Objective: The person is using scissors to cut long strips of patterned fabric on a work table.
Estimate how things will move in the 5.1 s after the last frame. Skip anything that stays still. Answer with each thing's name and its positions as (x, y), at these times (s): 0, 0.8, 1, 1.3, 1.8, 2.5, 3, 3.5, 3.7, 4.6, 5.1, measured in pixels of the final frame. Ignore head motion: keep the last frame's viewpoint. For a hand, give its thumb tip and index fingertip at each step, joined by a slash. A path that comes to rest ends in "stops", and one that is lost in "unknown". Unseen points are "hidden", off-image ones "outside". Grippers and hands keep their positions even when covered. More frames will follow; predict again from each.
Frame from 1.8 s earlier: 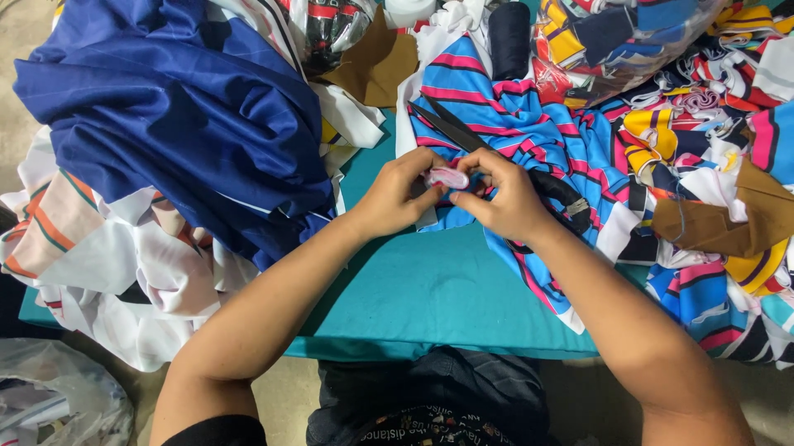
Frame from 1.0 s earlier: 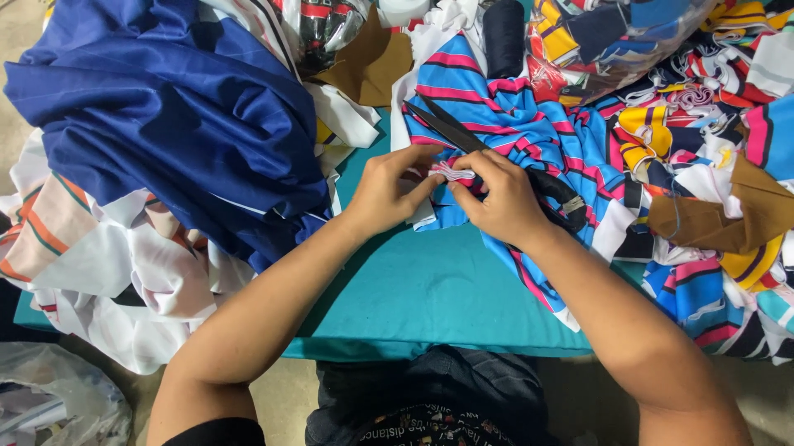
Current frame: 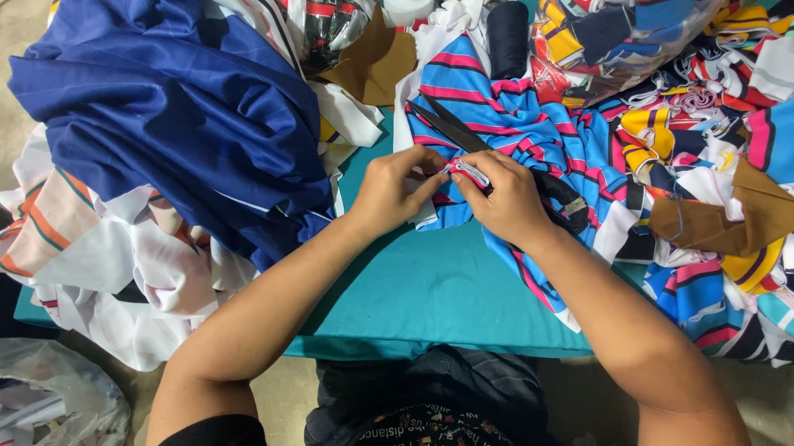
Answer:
small folded bundle of blue and pink fabric: (465, 171) (458, 171) (453, 176) (452, 178) (448, 177) (447, 173) (476, 138) hidden hidden hidden hidden
large black tailor's scissors: (483, 147) (483, 147) (483, 147) (483, 147) (483, 147) (483, 147) (483, 147) (483, 147) (483, 147) (507, 153) (503, 151)
left hand: (442, 176)/(448, 166) (449, 185)/(447, 171) (447, 181)/(447, 172) (448, 181)/(452, 173) (448, 183)/(448, 169) (446, 180)/(445, 171) (434, 153)/(439, 155) (447, 170)/(448, 175) (440, 173)/(443, 178) (424, 179)/(423, 174) (405, 140)/(399, 134)
right hand: (455, 174)/(455, 163) (457, 174)/(456, 167) (454, 177)/(453, 168) (452, 178)/(449, 171) (454, 171)/(444, 167) (457, 180)/(452, 170) (499, 154)/(494, 146) outside/(665, 9) (594, 150)/(580, 149) (512, 227)/(521, 177) (530, 229)/(529, 178)

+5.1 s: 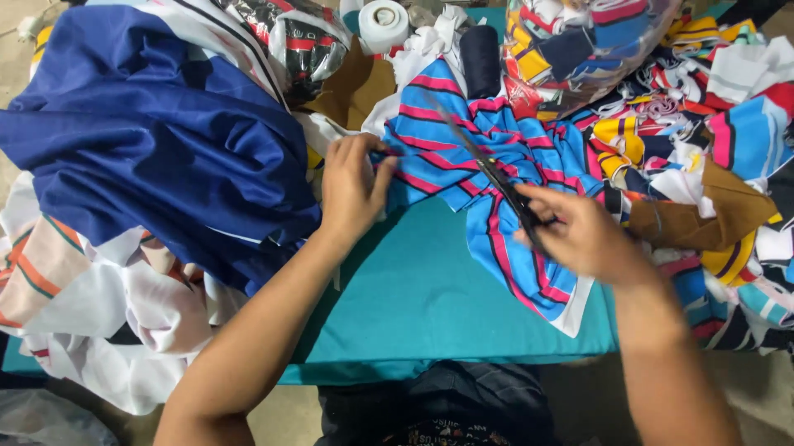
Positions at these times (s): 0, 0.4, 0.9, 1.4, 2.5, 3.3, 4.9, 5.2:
large black tailor's scissors: (496, 177) (420, 213) (456, 186) (608, 116) (560, 131) (635, 117) (595, 118) (636, 114)
blue fabric with pink stripes and white edge: (506, 156) (506, 160) (508, 159) (493, 175) (461, 211) (489, 190) hidden (456, 171)
left hand: (396, 160)/(391, 153) (435, 205)/(459, 175) (441, 201)/(444, 193) (340, 173)/(339, 180) (382, 133)/(378, 106) (503, 162)/(505, 139) unknown
right hand: (522, 236)/(517, 188) (458, 274)/(472, 187) (457, 261)/(479, 194) (545, 143)/(585, 117) (517, 168)/(550, 135) (541, 148)/(582, 122) (518, 163)/(555, 128) (551, 142)/(592, 117)

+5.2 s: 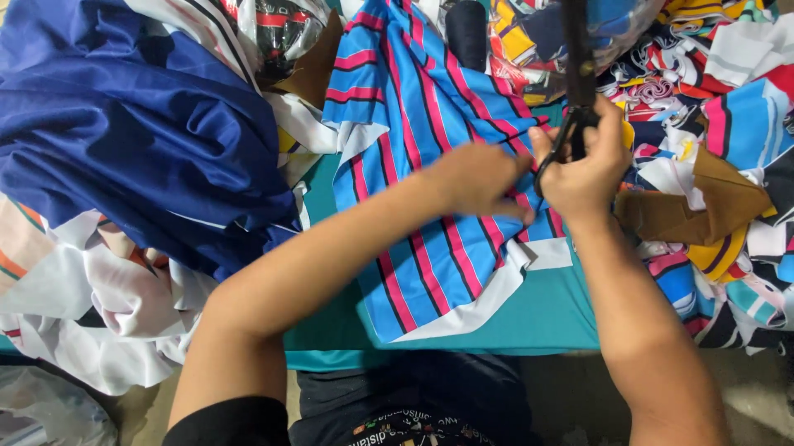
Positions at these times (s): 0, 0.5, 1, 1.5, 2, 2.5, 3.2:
large black tailor's scissors: (581, 84) (618, 72) (487, 124) (513, 101) (545, 86) (516, 102) (495, 108)
blue fabric with pink stripes and white edge: (434, 155) (467, 130) (444, 145) (456, 137) (439, 135) (428, 132) (426, 124)
left hand: (520, 204)/(515, 176) (484, 152)/(485, 145) (394, 146)/(381, 144) (424, 148)/(432, 118) (409, 184)/(396, 158) (376, 167)/(353, 170) (379, 148)/(387, 138)
right hand: (533, 125)/(575, 96) (557, 115)/(610, 87) (483, 164)/(510, 128) (500, 157)/(534, 119) (518, 145)/(555, 111) (517, 160)/(538, 125) (492, 160)/(520, 123)

